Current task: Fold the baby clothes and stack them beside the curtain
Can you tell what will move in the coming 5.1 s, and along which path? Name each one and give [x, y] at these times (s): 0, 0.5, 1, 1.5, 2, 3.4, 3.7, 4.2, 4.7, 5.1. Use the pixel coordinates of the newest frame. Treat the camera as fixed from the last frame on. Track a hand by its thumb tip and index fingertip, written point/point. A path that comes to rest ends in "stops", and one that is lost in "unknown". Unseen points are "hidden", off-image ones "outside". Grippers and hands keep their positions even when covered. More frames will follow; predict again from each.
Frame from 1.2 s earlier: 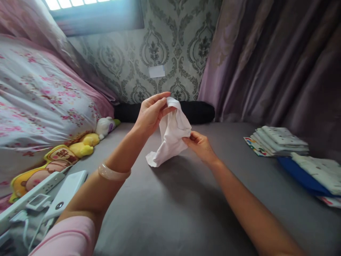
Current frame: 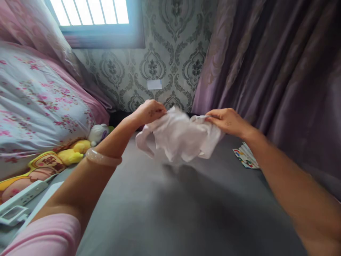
white long-sleeved baby shirt: [180, 137] [182, 128] [186, 128] [191, 136] [190, 179] [176, 182] [179, 181] [181, 182] stops
right hand: [213, 104]/[212, 105] [207, 106]/[205, 109] [210, 104]/[210, 107] [228, 109]/[224, 107] [224, 135]/[221, 137] [191, 145]/[193, 149] [203, 143]/[201, 153] [219, 169]/[223, 171] [230, 160]/[235, 167] [237, 164]/[240, 166]

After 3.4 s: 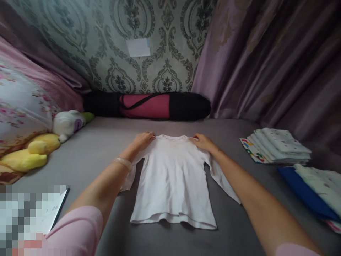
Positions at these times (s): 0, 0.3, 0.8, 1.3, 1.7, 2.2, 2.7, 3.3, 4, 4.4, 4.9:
left hand: [155, 137]/[154, 136] [180, 142]/[184, 142] [195, 148]/[198, 143] [204, 154]/[198, 143] [205, 156]/[200, 143] [203, 156]/[199, 143] [205, 156]/[200, 144] [205, 156]/[199, 144] [124, 158]/[125, 151] [120, 174]/[116, 169] [124, 174]/[113, 179]
right hand: [191, 136]/[193, 140] [206, 132]/[203, 144] [228, 170]/[231, 170] [241, 156]/[245, 162] [248, 159]/[250, 160] [212, 150]/[210, 143] [208, 155]/[212, 149] [244, 165]/[248, 160] [212, 150]/[211, 143] [175, 144]/[181, 138] [174, 141]/[180, 135]

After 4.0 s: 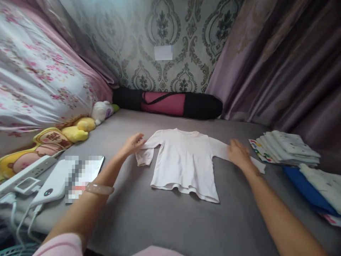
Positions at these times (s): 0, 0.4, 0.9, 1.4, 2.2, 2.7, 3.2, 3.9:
left hand: [147, 141]/[146, 137] [143, 152]/[138, 150] [145, 153]/[137, 156] [131, 139]/[135, 138] [125, 137]/[123, 138] [120, 137]/[119, 135] [168, 133]/[166, 130] [133, 138]/[131, 133]
right hand: [220, 144]/[220, 139] [187, 137]/[193, 133] [186, 134]/[192, 130] [167, 135]/[171, 131] [162, 136]/[165, 131] unknown

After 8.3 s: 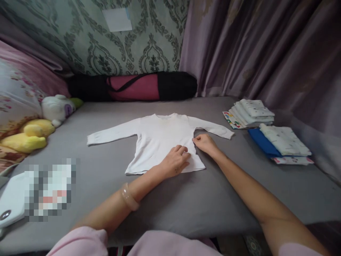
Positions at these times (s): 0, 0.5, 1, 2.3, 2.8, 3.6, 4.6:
left hand: [188, 163]/[189, 158] [193, 176]/[199, 165] [184, 198]/[191, 180] [135, 133]/[134, 134] [139, 140]/[139, 135] [157, 164]/[157, 148] [174, 140]/[177, 139]
right hand: [193, 140]/[195, 145] [194, 140]/[194, 140] [178, 161]/[173, 147] [142, 146]/[143, 135] [140, 193]/[131, 180] [178, 166]/[172, 153] [232, 131]/[233, 133]

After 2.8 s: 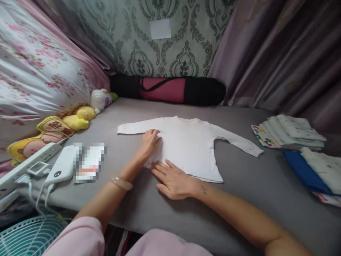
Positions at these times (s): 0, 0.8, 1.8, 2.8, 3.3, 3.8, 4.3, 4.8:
left hand: [160, 138]/[160, 134] [174, 164]/[175, 149] [194, 146]/[197, 145] [215, 142]/[211, 126] [215, 142]/[213, 127] unknown
right hand: [157, 188]/[149, 173] [194, 172]/[190, 157] [262, 149]/[262, 151] [269, 116]/[269, 119] [225, 102]/[225, 106] [204, 108]/[203, 109] [189, 122]/[185, 122] [182, 129]/[183, 123]

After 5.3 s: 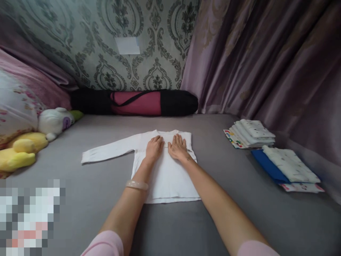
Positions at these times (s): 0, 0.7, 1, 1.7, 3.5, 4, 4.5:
left hand: [163, 142]/[164, 139] [162, 143]/[158, 136] [162, 143]/[157, 136] [161, 141]/[157, 135] [95, 153]/[87, 156] [94, 123]/[87, 122] [140, 118]/[140, 115]
right hand: [169, 143]/[175, 136] [180, 141]/[187, 135] [182, 141]/[189, 136] [192, 137]/[193, 133] [144, 140]/[146, 133] [137, 141]/[141, 134] [150, 134]/[146, 133]

